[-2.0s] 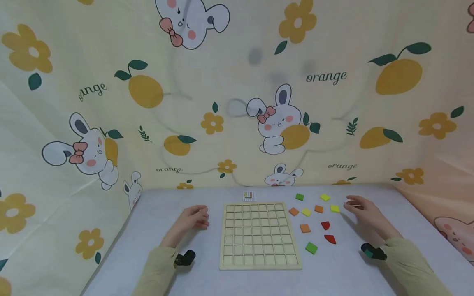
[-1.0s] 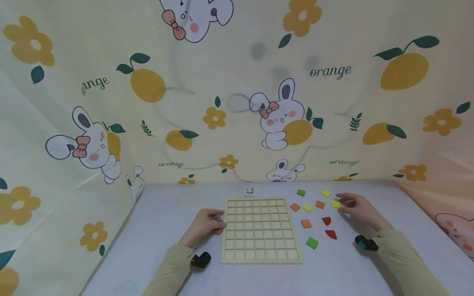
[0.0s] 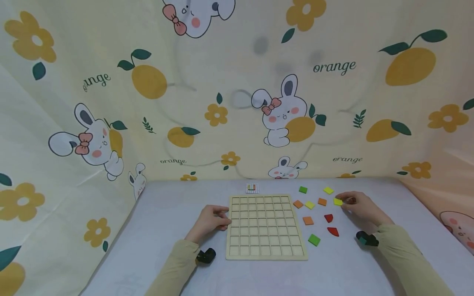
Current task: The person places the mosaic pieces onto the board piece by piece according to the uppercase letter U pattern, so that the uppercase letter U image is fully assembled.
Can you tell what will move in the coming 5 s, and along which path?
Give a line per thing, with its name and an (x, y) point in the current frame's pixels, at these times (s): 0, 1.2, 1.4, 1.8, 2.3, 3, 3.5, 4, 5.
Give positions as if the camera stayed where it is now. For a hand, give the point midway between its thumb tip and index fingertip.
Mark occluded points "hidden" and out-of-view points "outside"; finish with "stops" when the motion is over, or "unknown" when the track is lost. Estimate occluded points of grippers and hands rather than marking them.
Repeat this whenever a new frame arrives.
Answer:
yellow square tile: (338, 201) (288, 189) (275, 192) (257, 201) (247, 206) stops
right hand: (342, 203) (292, 190) (279, 192) (262, 200) (253, 205) (251, 205) (250, 205) (250, 203) (309, 195)

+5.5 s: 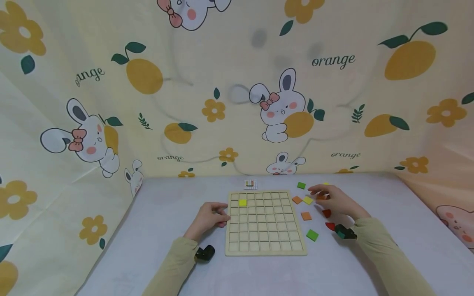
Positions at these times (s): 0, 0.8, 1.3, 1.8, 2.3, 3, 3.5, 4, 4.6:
yellow square tile: (307, 200) (307, 200) (308, 202) (310, 198) (298, 190) (258, 197) (246, 208) (244, 210) (243, 210)
right hand: (315, 196) (313, 199) (312, 201) (314, 199) (302, 192) (263, 199) (251, 208) stops

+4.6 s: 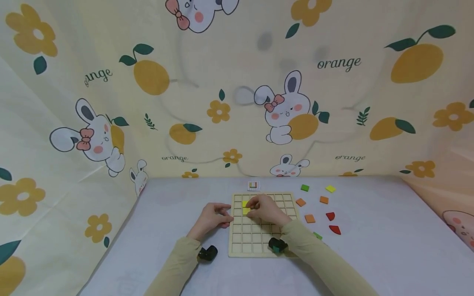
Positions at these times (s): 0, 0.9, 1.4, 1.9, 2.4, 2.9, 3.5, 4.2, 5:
yellow square tile: (331, 189) (331, 189) (331, 189) (331, 189) (330, 189) (330, 193) (330, 193) (330, 193) (309, 188)
right hand: (251, 211) (291, 195) (328, 187) (333, 187) (331, 189) (332, 192) (334, 193) (334, 194) (314, 190)

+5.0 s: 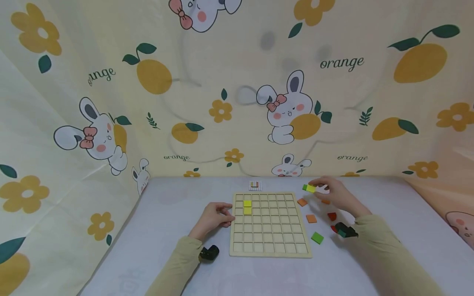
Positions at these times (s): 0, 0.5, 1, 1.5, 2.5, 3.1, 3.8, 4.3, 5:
yellow square tile: (311, 188) (275, 202) (252, 214) (248, 218) stops
right hand: (315, 190) (280, 201) (257, 213) (253, 217) (251, 217) (281, 205) (337, 220) (339, 227) (340, 229)

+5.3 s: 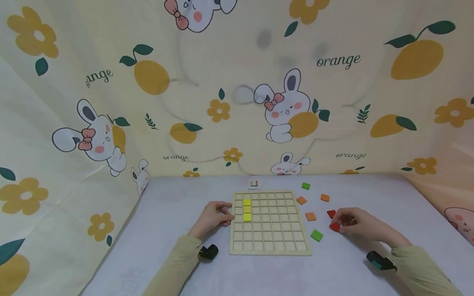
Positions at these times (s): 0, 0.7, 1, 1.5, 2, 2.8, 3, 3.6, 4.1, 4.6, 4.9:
red quarter-circle tile: (335, 227) (319, 214) (303, 213) (284, 216) (261, 218) (248, 225) stops
right hand: (338, 227) (322, 213) (307, 211) (287, 216) (264, 218) (251, 221) (251, 222) (251, 225) (252, 225) (260, 224) (282, 218)

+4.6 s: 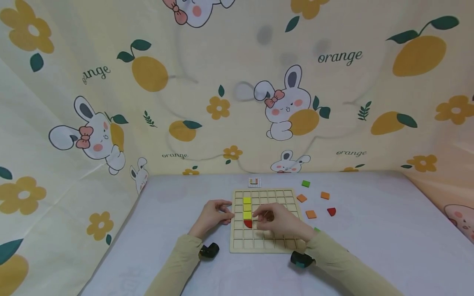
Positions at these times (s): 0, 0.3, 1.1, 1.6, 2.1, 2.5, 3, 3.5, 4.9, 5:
green square tile: (317, 233) (317, 233) (317, 233) (318, 234) (316, 228) (294, 218) (265, 225) (258, 223) stops
right hand: (260, 222) (283, 216) (320, 230) (321, 232) (320, 226) (299, 219) (270, 225) (264, 224) (301, 184) (304, 183)

